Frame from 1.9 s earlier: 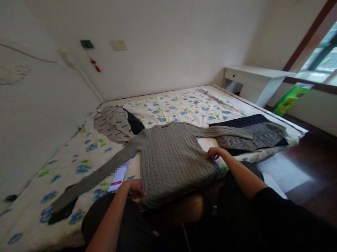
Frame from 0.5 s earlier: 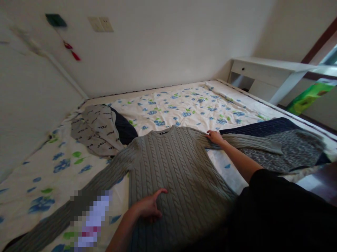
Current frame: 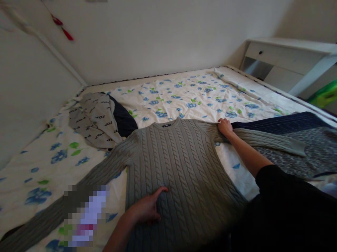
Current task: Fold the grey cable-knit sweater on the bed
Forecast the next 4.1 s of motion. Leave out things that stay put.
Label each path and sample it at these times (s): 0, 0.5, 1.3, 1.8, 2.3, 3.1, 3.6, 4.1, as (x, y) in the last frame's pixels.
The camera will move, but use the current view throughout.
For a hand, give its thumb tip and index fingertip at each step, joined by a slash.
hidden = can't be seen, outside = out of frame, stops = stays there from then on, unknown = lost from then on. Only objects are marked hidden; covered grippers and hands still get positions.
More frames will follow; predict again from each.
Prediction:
grey cable-knit sweater: (176, 175) (177, 173) (175, 176) (171, 175) (171, 186) (177, 173) stops
left hand: (156, 222)/(166, 191) (157, 223)/(166, 192) (158, 220)/(167, 189) (160, 219)/(167, 187) (163, 223)/(170, 191) (141, 180)/(144, 169) (141, 174)/(143, 161) (146, 172)/(144, 166)
right hand: (219, 124)/(218, 121) (206, 125)/(207, 124) (202, 131)/(201, 125) (264, 142)/(264, 140) (272, 97)/(270, 94) (214, 156)/(207, 146) (208, 151)/(208, 142) (206, 152)/(206, 145)

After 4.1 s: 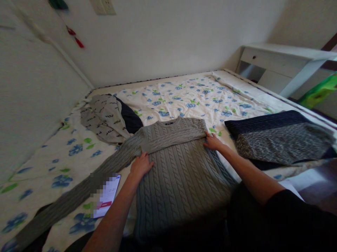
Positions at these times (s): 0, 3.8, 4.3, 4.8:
left hand: (152, 162)/(149, 157) (112, 185)/(116, 177) (68, 220)/(72, 208) (86, 117)/(83, 104)
right hand: (204, 146)/(203, 140) (205, 165)/(203, 156) (202, 164)/(201, 156) (200, 162)/(199, 155)

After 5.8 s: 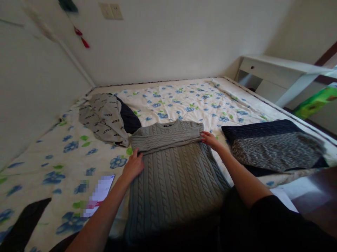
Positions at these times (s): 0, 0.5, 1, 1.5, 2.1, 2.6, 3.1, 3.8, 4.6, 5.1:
left hand: (140, 162)/(142, 154) (143, 165)/(146, 158) (141, 165)/(143, 159) (140, 160)/(141, 155) (139, 161)/(142, 154) (138, 164)/(140, 156) (139, 167)/(141, 168) (141, 168)/(142, 169) (141, 168)/(142, 169) (141, 168)/(142, 159)
right hand: (200, 136)/(200, 133) (196, 136)/(195, 134) (201, 138)/(200, 136) (200, 137)/(200, 135) (206, 133)/(205, 131) (203, 135)/(204, 135) (202, 138)/(202, 134) (204, 130)/(204, 128) (203, 134)/(199, 131) (202, 138)/(199, 133)

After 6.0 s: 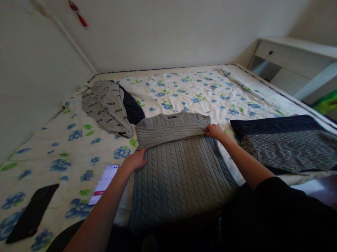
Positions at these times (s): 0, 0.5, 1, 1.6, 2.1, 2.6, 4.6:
grey cable-knit sweater: (178, 160) (178, 161) (180, 161) (178, 162) (178, 162) (178, 160) (182, 189)
left hand: (144, 160)/(146, 150) (145, 161)/(146, 150) (145, 160)/(146, 150) (145, 161)/(147, 151) (146, 163)/(148, 152) (145, 163)/(147, 153) (125, 197)/(126, 198)
right hand: (208, 135)/(206, 133) (186, 145)/(182, 132) (197, 138)/(203, 129) (178, 133)/(179, 127) (180, 126)/(185, 120) (142, 135)/(146, 129) (227, 160)/(229, 162)

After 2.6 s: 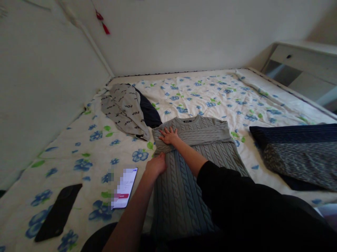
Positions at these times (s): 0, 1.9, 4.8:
grey cable-knit sweater: (195, 165) (205, 196) (202, 174)
left hand: (163, 165)/(164, 155) (149, 201)/(150, 202) unknown
right hand: (158, 137)/(161, 131) (251, 168)/(254, 169) (240, 161)/(243, 163)

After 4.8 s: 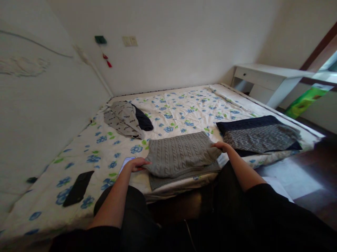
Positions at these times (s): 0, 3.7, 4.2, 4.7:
right hand: (207, 145)/(210, 146) (209, 150)/(211, 151) (215, 150)/(216, 153) (214, 148)/(214, 148)

